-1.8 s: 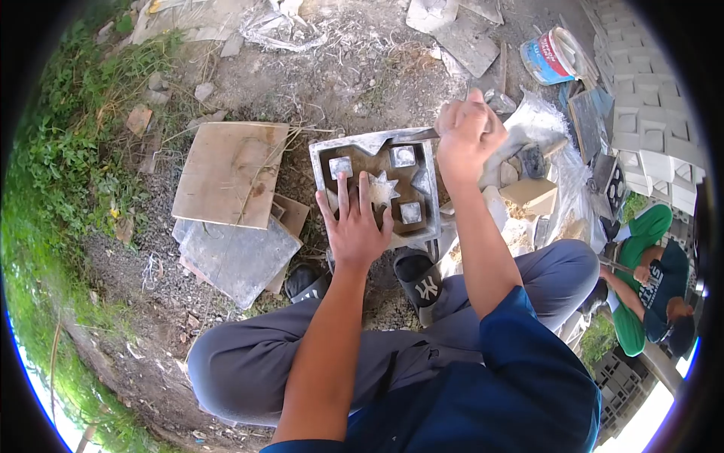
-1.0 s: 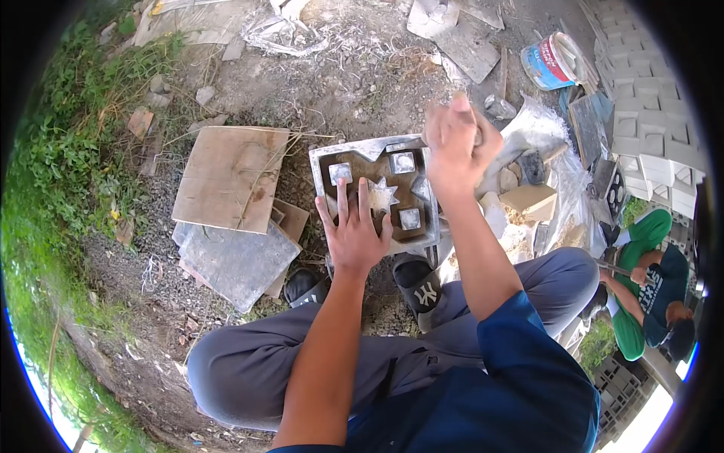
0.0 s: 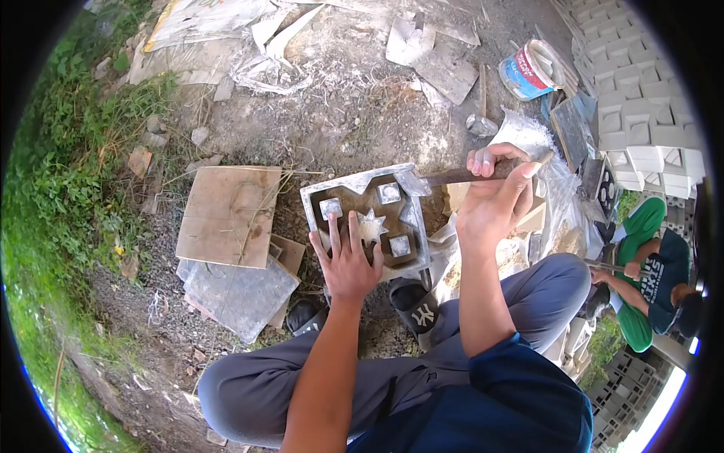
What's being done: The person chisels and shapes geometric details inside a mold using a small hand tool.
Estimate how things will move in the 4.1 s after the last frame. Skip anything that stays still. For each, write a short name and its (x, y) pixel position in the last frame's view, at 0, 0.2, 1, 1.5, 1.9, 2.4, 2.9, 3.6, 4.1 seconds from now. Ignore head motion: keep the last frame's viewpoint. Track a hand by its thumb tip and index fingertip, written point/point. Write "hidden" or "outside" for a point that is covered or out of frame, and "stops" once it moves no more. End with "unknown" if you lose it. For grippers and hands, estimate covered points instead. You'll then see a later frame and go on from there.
metal chisel with a rusty brown shaft: (468, 174) (467, 174) (450, 167) (459, 171) (448, 164) (447, 178) (439, 184) (451, 197) (446, 194)
right hand: (535, 169)/(494, 149) (517, 164)/(489, 138) (490, 155)/(455, 173) (468, 145)/(449, 172) (444, 128)/(437, 163) (452, 125)/(452, 166) (448, 140)/(445, 178) (442, 130)/(444, 180) (436, 135)/(435, 180)

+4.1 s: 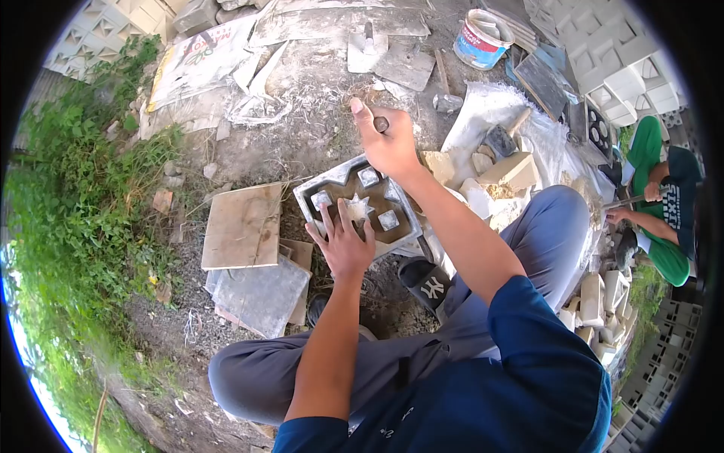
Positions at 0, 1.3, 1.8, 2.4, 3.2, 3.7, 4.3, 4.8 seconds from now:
metal chisel with a rusty brown shaft: (380, 145) (381, 145) (378, 149) (380, 150) (379, 153) (379, 149) (386, 149) (406, 146)
right hand: (351, 103)/(370, 138) (361, 102)/(369, 132) (349, 112)/(366, 139) (351, 110)/(371, 138) (345, 121)/(368, 145) (344, 111)/(375, 142) (352, 108)/(372, 143) (388, 99)/(393, 134)

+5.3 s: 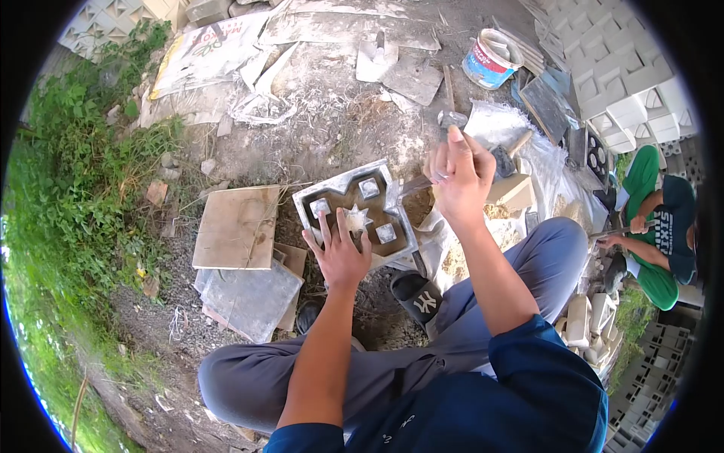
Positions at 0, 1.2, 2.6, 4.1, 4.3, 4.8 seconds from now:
metal chisel with a rusty brown shaft: (433, 179) (385, 185) (390, 186) (380, 192) stops
right hand: (455, 128)/(452, 168) (388, 154)/(390, 177) (396, 156)/(401, 184) (370, 178)/(383, 192) (368, 182)/(384, 196) (369, 175)/(384, 192)

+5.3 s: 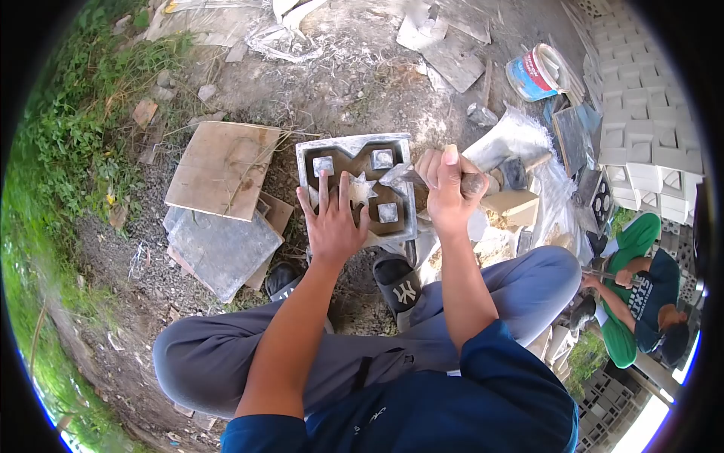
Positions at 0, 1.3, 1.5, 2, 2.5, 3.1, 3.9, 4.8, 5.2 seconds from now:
metal chisel with a rusty brown shaft: (425, 178) (411, 172) (417, 175) (417, 180) (417, 177) (404, 173) (388, 180) (464, 166) (428, 151)
right hand: (447, 149)/(436, 182) (402, 137)/(405, 166) (413, 143)/(412, 170) (421, 148)/(419, 178) (422, 146)/(421, 172) (397, 149)/(400, 161) (375, 159)/(389, 176) (515, 154)/(490, 155) (496, 158)/(461, 140)

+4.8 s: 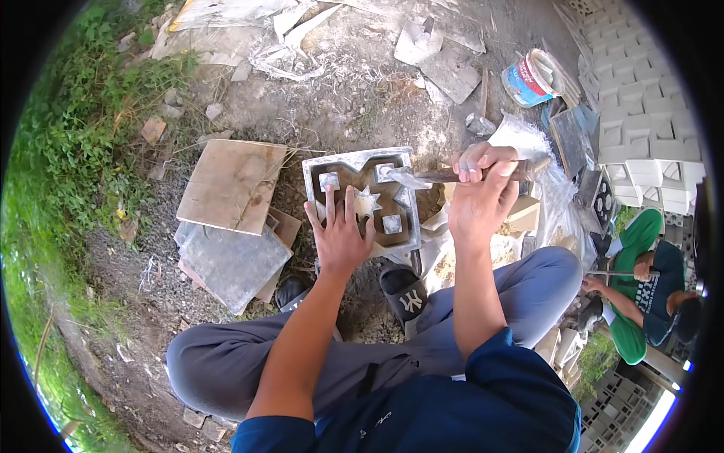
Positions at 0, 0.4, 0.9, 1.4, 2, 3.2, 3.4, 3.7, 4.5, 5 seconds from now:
metal chisel with a rusty brown shaft: (458, 176) (425, 164) (398, 167) (380, 168) (381, 163) (381, 157) (378, 156) (373, 159) (372, 164) (392, 158)
right hand: (504, 161)/(482, 163) (488, 166)/(456, 151) (441, 179)/(414, 165) (388, 167)/(388, 167) (383, 151)/(381, 153) (383, 158)/(383, 146) (382, 154)/(384, 144) (376, 154)/(378, 142) (371, 164)/(372, 151) (392, 159)/(392, 151)

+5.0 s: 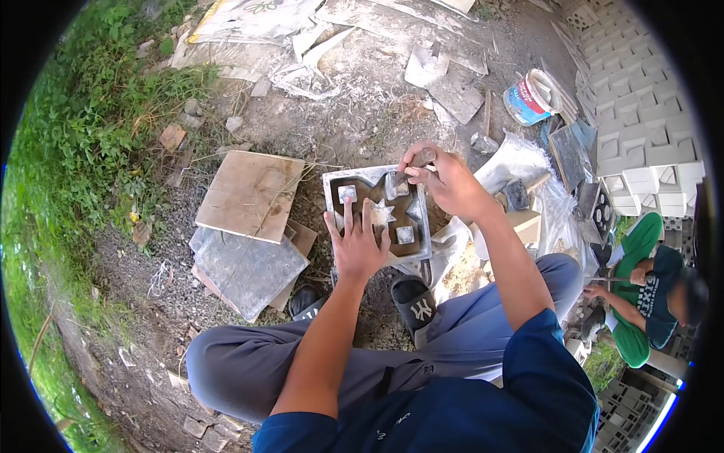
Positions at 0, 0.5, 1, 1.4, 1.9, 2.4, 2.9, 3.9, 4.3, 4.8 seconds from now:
metal chisel with a rusty brown shaft: (411, 170) (400, 178) (405, 183) (403, 179) (403, 177) (400, 177) (403, 172) (399, 173) (396, 174) (388, 188)
right hand: (411, 170)/(410, 164) (402, 184)/(399, 169) (407, 189)/(407, 176) (412, 183)/(408, 173) (406, 181)/(403, 174) (403, 176)/(401, 169) (405, 172)/(402, 166) (398, 169)/(400, 160) (400, 175)/(401, 168) (389, 188)/(394, 179)

